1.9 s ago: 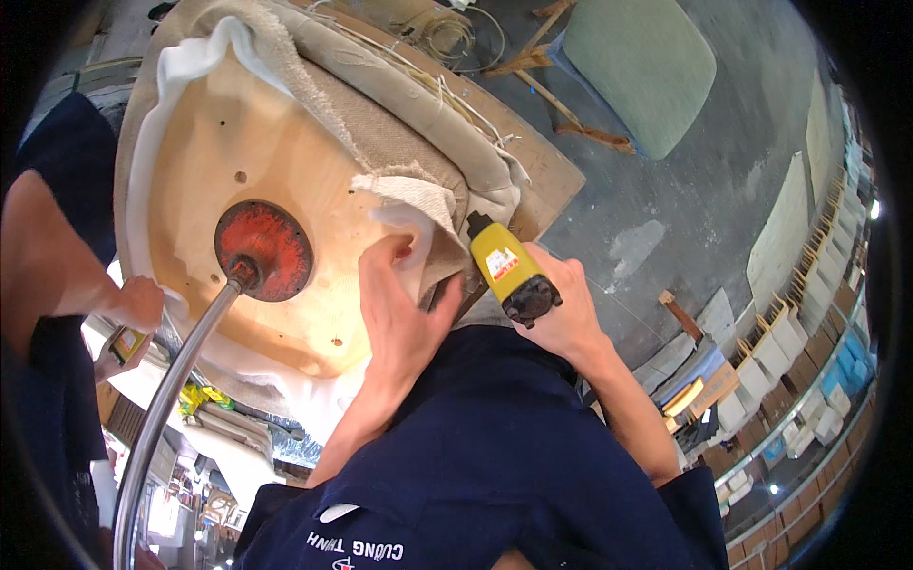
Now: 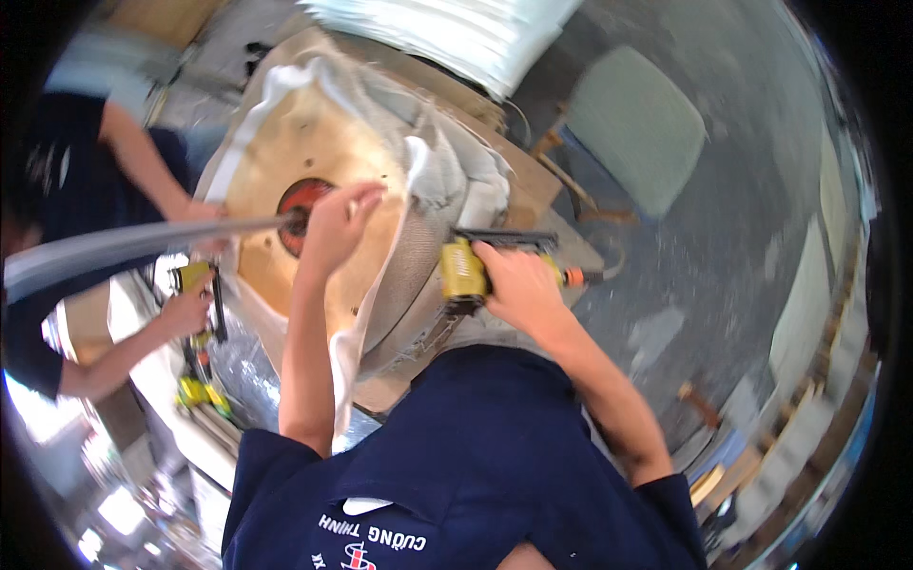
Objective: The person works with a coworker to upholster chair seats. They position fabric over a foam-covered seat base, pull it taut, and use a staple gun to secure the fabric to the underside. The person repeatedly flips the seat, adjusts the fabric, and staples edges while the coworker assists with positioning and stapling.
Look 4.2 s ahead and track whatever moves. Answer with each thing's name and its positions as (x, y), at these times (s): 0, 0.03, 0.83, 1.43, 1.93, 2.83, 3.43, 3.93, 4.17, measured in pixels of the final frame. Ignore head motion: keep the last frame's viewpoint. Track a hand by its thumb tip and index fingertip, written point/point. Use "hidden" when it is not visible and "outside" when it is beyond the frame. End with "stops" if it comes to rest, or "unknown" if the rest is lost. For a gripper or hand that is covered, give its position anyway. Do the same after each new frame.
yellow pneumatic staple gun: (482, 268) (500, 275) (461, 303) (475, 288) (439, 301) (435, 308) (443, 297) (530, 324) (493, 338)
chair seat with beige fabric cover: (335, 228) (335, 228) (292, 313) (297, 296) (288, 293) (306, 282) (317, 276) (327, 254) (323, 234)
wooden swivel jig board with padded frame: (506, 185) (506, 185) (506, 185) (469, 293) (458, 287) (450, 320) (465, 222) (467, 210) (474, 207)
left hand: (375, 200)/(377, 196) (365, 228)/(364, 218) (352, 406)/(354, 389) (389, 385)/(373, 376) (380, 376)/(366, 366) (393, 380)/(375, 364) (411, 393)/(408, 383) (470, 355)/(466, 327) (429, 301)/(428, 277)
right hand: (488, 289)/(482, 254) (493, 291)/(487, 255) (477, 320)/(466, 301) (469, 312)/(482, 295) (438, 321)/(442, 301) (452, 326)/(445, 306) (456, 315)/(447, 284) (518, 340)/(516, 306) (491, 358)/(496, 322)

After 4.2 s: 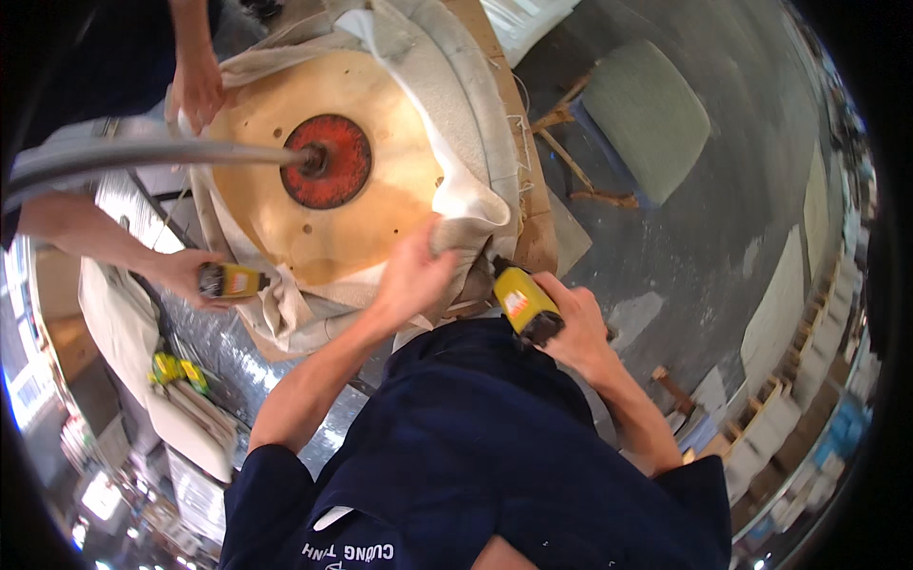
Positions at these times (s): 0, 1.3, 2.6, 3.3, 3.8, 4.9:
yellow pneumatic staple gun: (525, 302) (517, 293) (466, 172) (436, 18) (473, 56) (484, 195)
wooden swivel jig board with padded frame: (514, 164) (508, 172) (508, 172) (508, 172) (508, 172) (484, 99)
left hand: (457, 259)/(455, 234) (442, 258)/(423, 259) (447, 253)/(436, 261) (487, 117)/(466, 79) (457, 140)/(433, 99) (413, 178)/(413, 141)
right hand: (521, 322)/(529, 285) (507, 317)/(517, 284) (482, 184)/(476, 162) (441, 46)/(460, 36) (468, 83)/(486, 74) (489, 223)/(505, 193)

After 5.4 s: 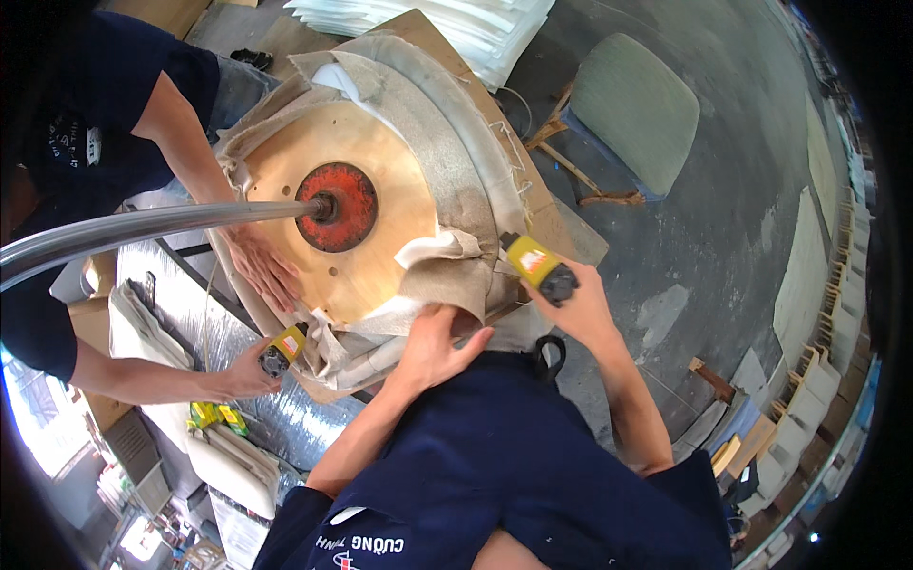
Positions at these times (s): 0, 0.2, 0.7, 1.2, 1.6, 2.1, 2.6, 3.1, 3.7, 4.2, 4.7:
yellow pneumatic staple gun: (539, 268) (523, 205) (501, 192) (512, 309) (503, 293) (530, 311) (513, 291) (494, 265) (445, 230) (525, 258) (516, 257)
chair seat with beige fabric cover: (349, 214) (349, 211) (352, 214) (363, 197) (373, 176) (367, 197) (365, 198) (368, 184) (355, 209) (352, 220) (357, 217)
wooden swivel jig board with padded frame: (492, 150) (526, 183) (526, 183) (526, 183) (526, 183) (526, 183) (526, 183) (526, 183) (538, 215) (511, 181) (493, 172)
left hand: (485, 328)/(471, 305) (489, 303)/(469, 303) (472, 287)/(448, 307) (430, 218)/(425, 242) (466, 195)/(451, 219) (487, 244)/(472, 238) (457, 234)/(471, 226) (449, 209)/(458, 205) (456, 188)/(444, 179) (471, 319)/(490, 281) (471, 301)/(461, 250)
right hand: (522, 294)/(535, 260) (519, 236)/(531, 194) (515, 225)/(511, 181) (505, 329)/(515, 300) (489, 320)/(500, 297) (518, 329)/(529, 303) (507, 319)/(511, 288) (473, 278)/(480, 277) (450, 266)/(466, 262) (510, 268)/(525, 280) (497, 269)/(513, 282)

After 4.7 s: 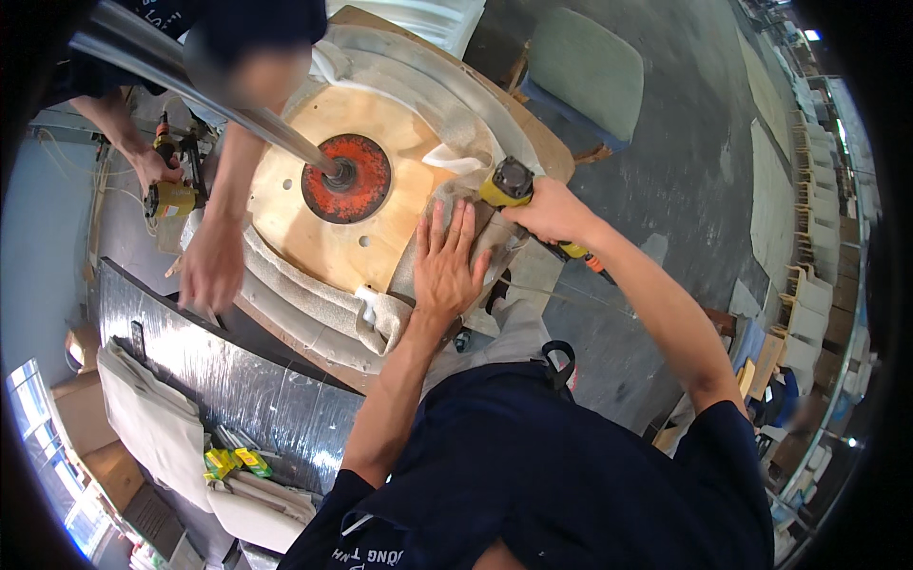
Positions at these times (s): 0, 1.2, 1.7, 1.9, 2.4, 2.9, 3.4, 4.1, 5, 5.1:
yellow pneumatic staple gun: (522, 197) (498, 199) (496, 197) (484, 217) (484, 231) (470, 270) (453, 305) (500, 335) (597, 202) (590, 189)
chair seat with beige fabric cover: (359, 192) (353, 205) (360, 203) (360, 203) (360, 203) (360, 203) (360, 203) (348, 192) (337, 204) (340, 206)
wooden swivel jig board with padded frame: (492, 114) (295, 348) (273, 351) (273, 351) (273, 351) (273, 351) (273, 351) (304, 345) (470, 286) (482, 276)
left hand: (488, 253)/(468, 204) (486, 286)/(481, 237) (489, 276)/(470, 225) (476, 285)/(453, 237) (486, 309)/(471, 254) (458, 333)/(442, 282) (436, 345)/(421, 299) (460, 272)/(470, 232) (434, 290)/(429, 267) (446, 278)/(436, 258)
right hand: (508, 210)/(525, 221) (493, 208)/(510, 216) (487, 210)/(508, 213) (478, 233)/(497, 233) (475, 245)/(497, 246) (466, 289)/(488, 276) (454, 318)/(471, 305) (500, 346)/(493, 320) (587, 208)/(591, 196) (581, 194)/(589, 180)

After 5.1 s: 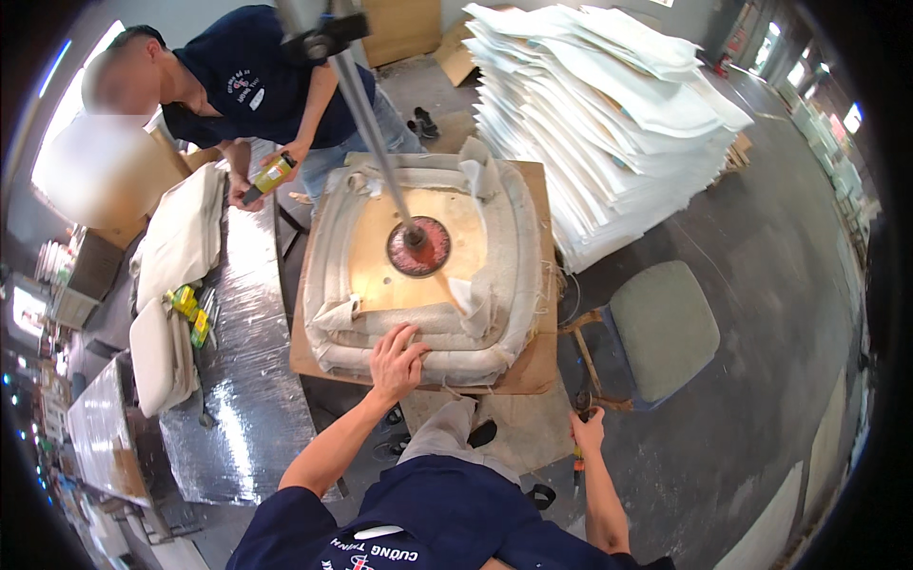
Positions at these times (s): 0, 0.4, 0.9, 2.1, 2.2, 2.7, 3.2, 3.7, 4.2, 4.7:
yellow pneumatic staple gun: (582, 413) (627, 375) (675, 339) stops
chair seat with beige fabric cover: (414, 264) (422, 260) (419, 267) (427, 264) (430, 265) (426, 261) (425, 258) (425, 258) (440, 256) (422, 258)
wooden swivel jig board with padded frame: (435, 370) (521, 308) (511, 309) (425, 370) (426, 377) (422, 366) (412, 355) (405, 358) (434, 364) (402, 361)
left hand: (420, 358)/(426, 340) (432, 380)/(430, 346) (435, 387)/(431, 350) (345, 362)/(341, 342) (354, 357)/(349, 335) (385, 371)/(354, 330) (391, 356)/(373, 329) (392, 357)/(373, 329) unknown
right hand: (574, 413)/(591, 410) (621, 370)/(630, 374) (636, 347)/(657, 343) (572, 275)/(577, 260) (574, 273)/(579, 259) (574, 272)/(579, 258) (576, 296)/(594, 286) stops

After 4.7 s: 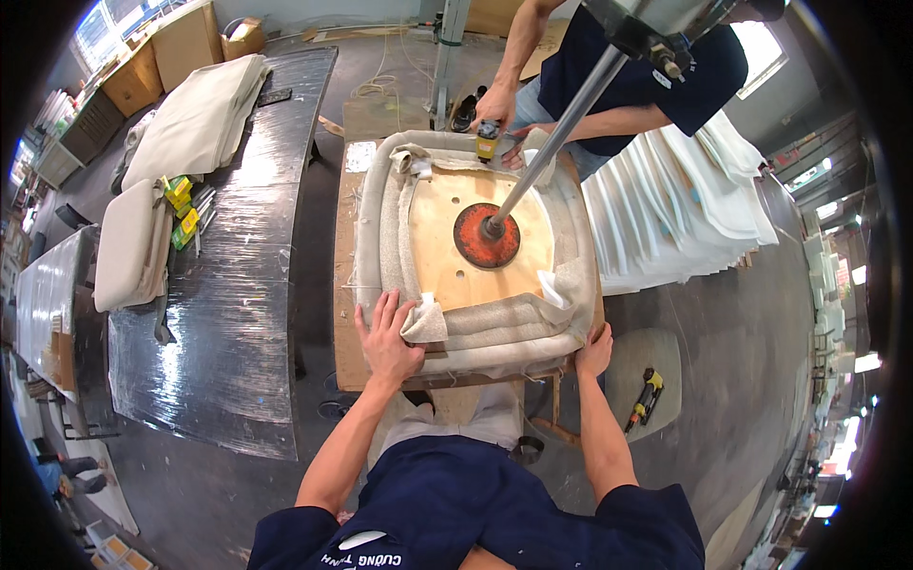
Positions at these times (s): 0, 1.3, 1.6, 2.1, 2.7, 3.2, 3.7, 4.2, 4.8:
chair seat with beige fabric cover: (479, 248) (483, 250) (485, 253) (487, 252) (487, 254) (507, 295) (261, 431) (234, 401) (223, 405)
wooden swivel jig board with padded frame: (478, 362) (479, 358) (472, 360) (464, 358) (456, 360) (485, 230) (485, 230) (485, 230) hidden
left hand: (422, 338)/(414, 304) (417, 331)/(412, 302) (410, 327)/(406, 298) (390, 348)/(386, 321) (543, 328)/(531, 312) (498, 397)/(492, 394) (197, 530)/(197, 500) (257, 425)/(233, 423) (248, 412)/(232, 418)
right hand: (592, 326)/(607, 323) (590, 326)/(606, 323) (586, 335)/(602, 333) (587, 338)/(599, 334) (576, 345)/(575, 349) (579, 297)/(596, 261) (337, 354)/(325, 303) (277, 383)/(261, 356) (195, 411)/(187, 404)

